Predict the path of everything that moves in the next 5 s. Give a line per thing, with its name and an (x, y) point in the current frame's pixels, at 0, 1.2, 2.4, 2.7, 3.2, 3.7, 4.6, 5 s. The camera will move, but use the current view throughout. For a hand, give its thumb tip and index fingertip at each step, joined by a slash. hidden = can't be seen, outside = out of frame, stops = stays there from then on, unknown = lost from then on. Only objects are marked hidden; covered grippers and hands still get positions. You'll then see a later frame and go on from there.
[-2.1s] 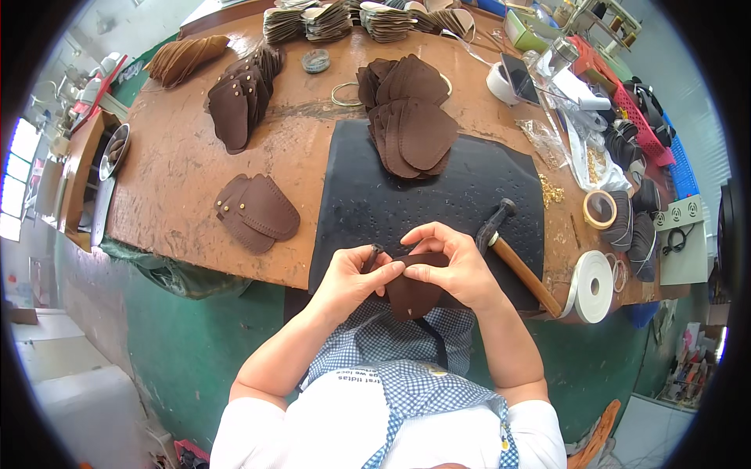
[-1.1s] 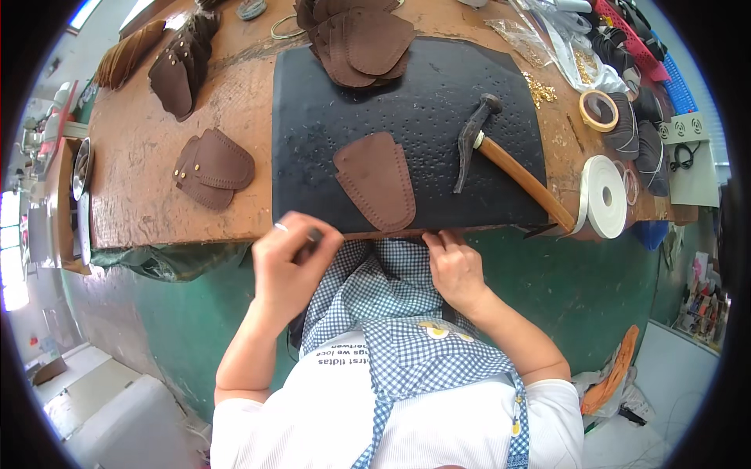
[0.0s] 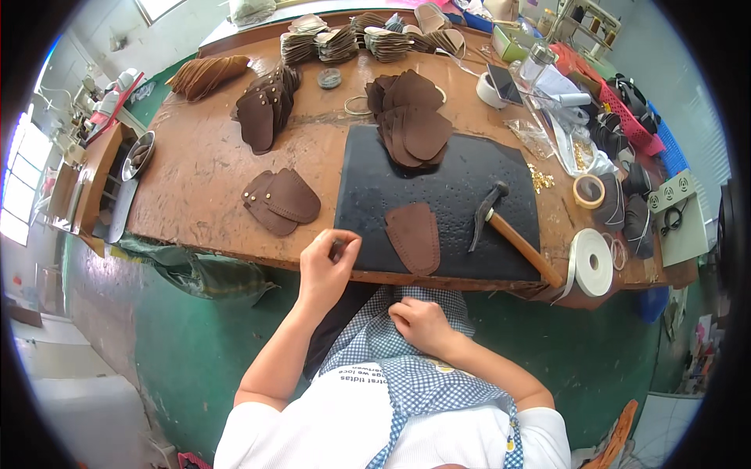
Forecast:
brown leather piece: (413, 238) (429, 237) (433, 251) (426, 253) (423, 254) (415, 256) (407, 256) (409, 257)
small metal punch: (337, 249) (386, 223) (389, 232) (380, 233) (376, 235) (378, 241) (366, 237) (370, 241)
small brass rivet: hidden (424, 234) (417, 234) (416, 234) hidden hidden (400, 231) (401, 235)
left hand: (355, 243)/(353, 239) (409, 219)/(411, 220) (417, 235)/(417, 232) (407, 231)/(408, 231) (406, 239)/(402, 235) (403, 240)/(402, 234) (392, 234)/(391, 229) (396, 240)/(394, 236)
right hand: (396, 317)/(393, 314) (428, 230)/(429, 222) (426, 235)/(429, 228) (419, 234)/(420, 218) (415, 237)/(414, 221) (419, 234)/(420, 226) (410, 234)/(411, 229) (407, 240)/(412, 218)

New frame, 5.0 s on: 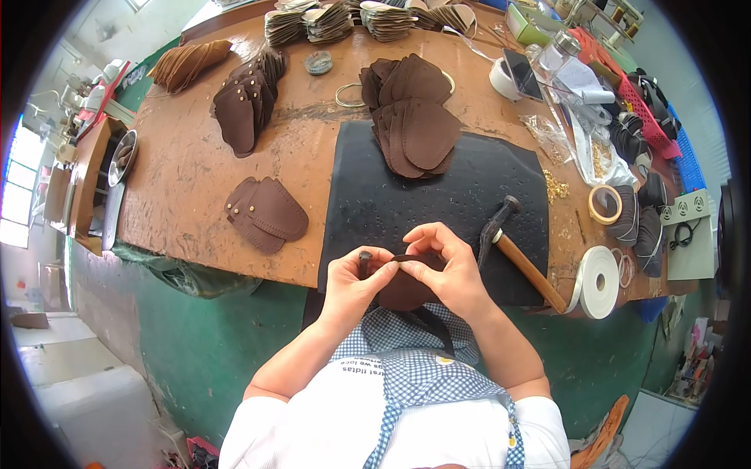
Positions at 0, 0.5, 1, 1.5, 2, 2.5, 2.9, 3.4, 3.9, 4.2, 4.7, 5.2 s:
brown leather piece: (405, 286) (409, 290) (408, 289) (408, 289) (426, 274) (413, 226) (402, 231) (407, 228) (399, 228) stops
left hand: (392, 264)/(390, 257) (393, 269)/(392, 263) (392, 268)/(390, 261) (387, 263)/(390, 262) (395, 254)/(393, 249) (391, 269)/(407, 261) (382, 280)/(400, 267) (379, 295)/(407, 267) stops
right hand: (404, 266)/(410, 241) (403, 269)/(405, 245) (403, 267)/(405, 238) (404, 269)/(406, 237) (441, 249)/(444, 229) (546, 159)/(548, 159) (551, 158)/(555, 159) (460, 230)/(457, 224) (414, 265)/(413, 262) (412, 264)/(412, 262) (413, 262)/(415, 259) (416, 262)/(415, 253)

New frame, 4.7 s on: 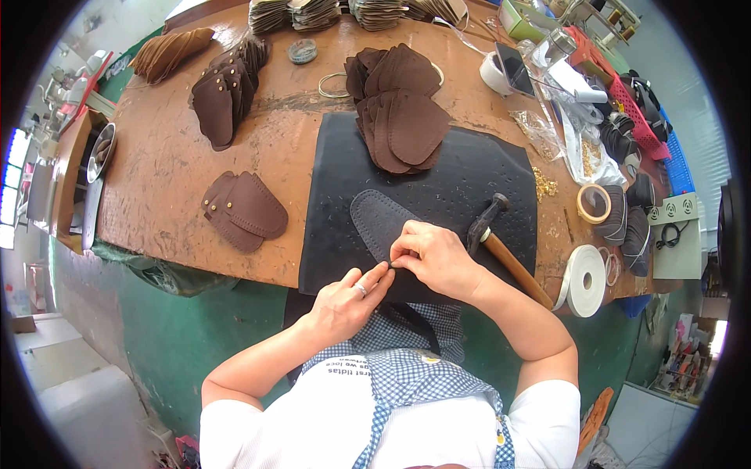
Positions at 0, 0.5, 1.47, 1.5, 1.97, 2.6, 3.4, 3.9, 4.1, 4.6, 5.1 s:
brown leather piece: (383, 224) (383, 223) (394, 240) (393, 240) (388, 236) (388, 236) (388, 236) (388, 236) (388, 236) (388, 236) (394, 238)
wooden-handled hammer: (506, 258) (506, 258) (495, 246) (495, 246) (495, 244) (477, 252) (453, 227) (477, 183) (423, 209) (497, 231) (515, 258)
small metal punch: hidden hidden (342, 236) (342, 237) (320, 213) (339, 199) (366, 203) (364, 204) (365, 207) (325, 201) hidden
small brass rivet: hidden hidden (371, 221) (370, 222) (359, 213) (359, 213) (359, 213) (359, 213) (359, 213) (359, 213) (309, 206)
left hand: (362, 302)/(390, 272) (362, 297)/(390, 268) (367, 231)/(361, 227) (367, 231)/(361, 226) (329, 214)/(338, 208) (353, 203)/(352, 197) (369, 212)/(359, 209) (369, 210)/(358, 210) (374, 211)/(364, 210) (324, 209)/(327, 201) (376, 214)/(360, 201)
right hand: (397, 260)/(400, 256) (401, 259)/(400, 250) (503, 242)/(502, 241) (504, 242)/(503, 242) (496, 253)/(504, 240) (468, 260)/(469, 242) (453, 234)/(451, 217) (467, 209)/(456, 154) (423, 225)/(420, 201) (499, 244)/(508, 228) (485, 229)/(484, 220)

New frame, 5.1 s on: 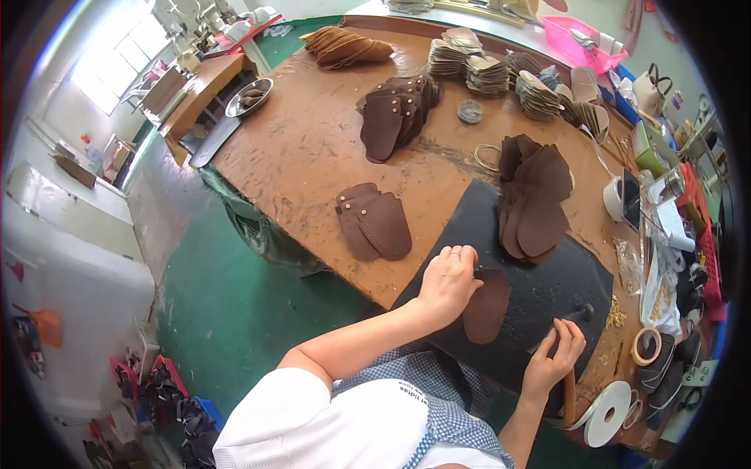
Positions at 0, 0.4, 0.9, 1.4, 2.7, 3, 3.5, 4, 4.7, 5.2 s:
brown leather piece: (487, 306) (461, 285) (388, 230) (359, 214) stops
brown leather piece: (542, 227) (542, 227) (542, 227) (542, 227) (554, 268) (482, 318) (489, 334) (485, 340) (479, 351) (471, 364)
small metal punch: hidden hidden hidden hidden (505, 239) (437, 282) (448, 299) (456, 303) (459, 314) (442, 331)
small brass rivet: (429, 248) (401, 230) (371, 211) hidden hidden hidden hidden hidden hidden hidden
small brass rivet: hidden hidden hidden hidden hidden hidden (551, 339) (487, 328) hidden hidden
left hand: (477, 280)/(470, 264) (445, 259)/(437, 249) (368, 219)/(350, 203) (325, 192)/(308, 174) (524, 250)/(525, 235) (462, 294)/(458, 288) (468, 312)/(469, 307) (476, 314)/(476, 311) (472, 320)/(475, 313) (459, 346)/(465, 342)
right hand: (554, 331)/(557, 323) (554, 329)/(556, 322) (553, 328)/(553, 321) (547, 327)/(548, 319) (601, 324)/(601, 323) (604, 325)/(607, 325) (559, 341)/(558, 336) (490, 329)/(492, 324) (488, 322)/(497, 314) (475, 356)/(484, 353)

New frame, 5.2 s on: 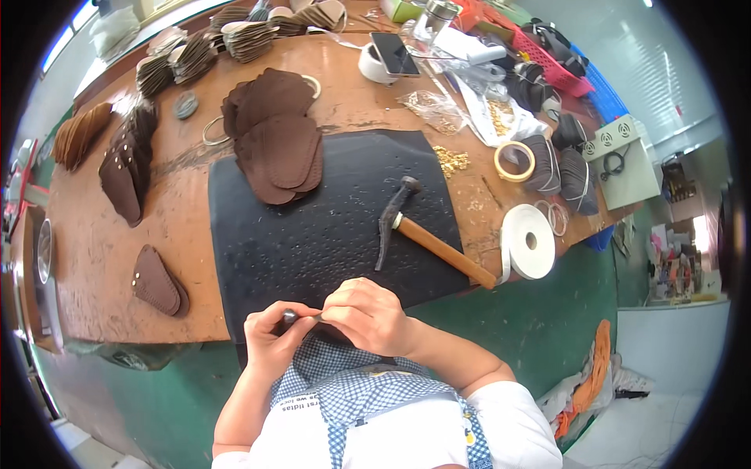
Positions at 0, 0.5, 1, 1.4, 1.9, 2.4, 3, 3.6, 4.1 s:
brown leather piece: (329, 332) (344, 324) (334, 318) (334, 317) (336, 314) (336, 314) (341, 311) (341, 302) (336, 308)
small metal punch: (285, 321) (293, 299) (285, 297) (283, 295) (282, 293) (285, 289) (287, 287) (285, 287) (275, 292)
left hand: (313, 319)/(313, 312) (315, 296)/(319, 296) (310, 298)/(308, 294) (306, 294)/(306, 295) (307, 289)/(306, 292) (310, 289)/(307, 296) (304, 288)/(307, 297) (306, 284)/(309, 288) (306, 298)/(297, 298)
right hand: (327, 320)/(329, 314) (328, 297)/(323, 285) (322, 295)/(314, 284) (317, 298)/(312, 274) (317, 298)/(311, 269) (318, 302)/(308, 266) (319, 296)/(311, 262) (318, 294)/(310, 257) (315, 299)/(304, 262)

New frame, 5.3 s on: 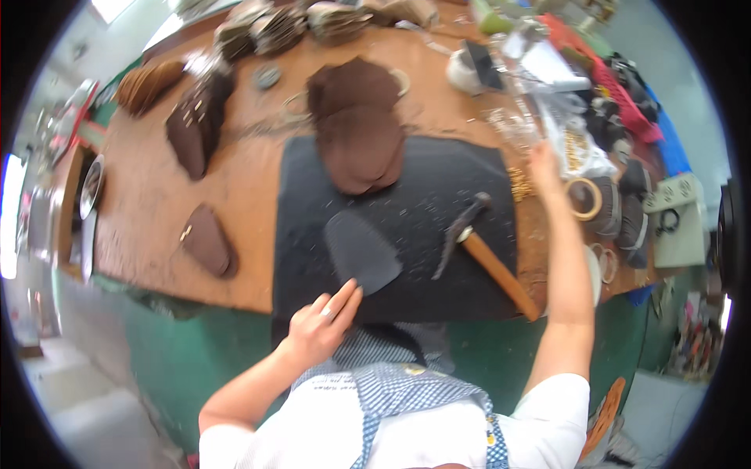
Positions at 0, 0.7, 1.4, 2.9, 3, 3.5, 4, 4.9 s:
brown leather piece: (361, 252) (351, 245) (351, 246) (353, 266) (356, 292) (366, 271) (360, 260) (360, 260)
wooden-handled hammer: (487, 259) (487, 259) (487, 259) (487, 259) (487, 259) (487, 259) (472, 247) (415, 271)
small metal punch: hidden hidden hidden hidden hidden (284, 297) (266, 283) (323, 236)
small brass rivet: hidden hidden hidden (357, 301) (357, 327) (336, 254) (337, 236) hidden
left hand: (336, 319)/(354, 293) (336, 320)/(351, 293) (337, 324)/(353, 299) (352, 327)/(351, 305) (348, 342)/(355, 331) (318, 287)/(304, 281) (276, 283)/(274, 274) (329, 239)/(333, 231)
right hand: (531, 149)/(530, 153) (364, 286)/(362, 282) (364, 284)/(362, 279) (386, 287)/(382, 280) (392, 306)/(390, 300) (383, 261)/(382, 246) (473, 252)/(484, 230) (418, 279)/(418, 266)

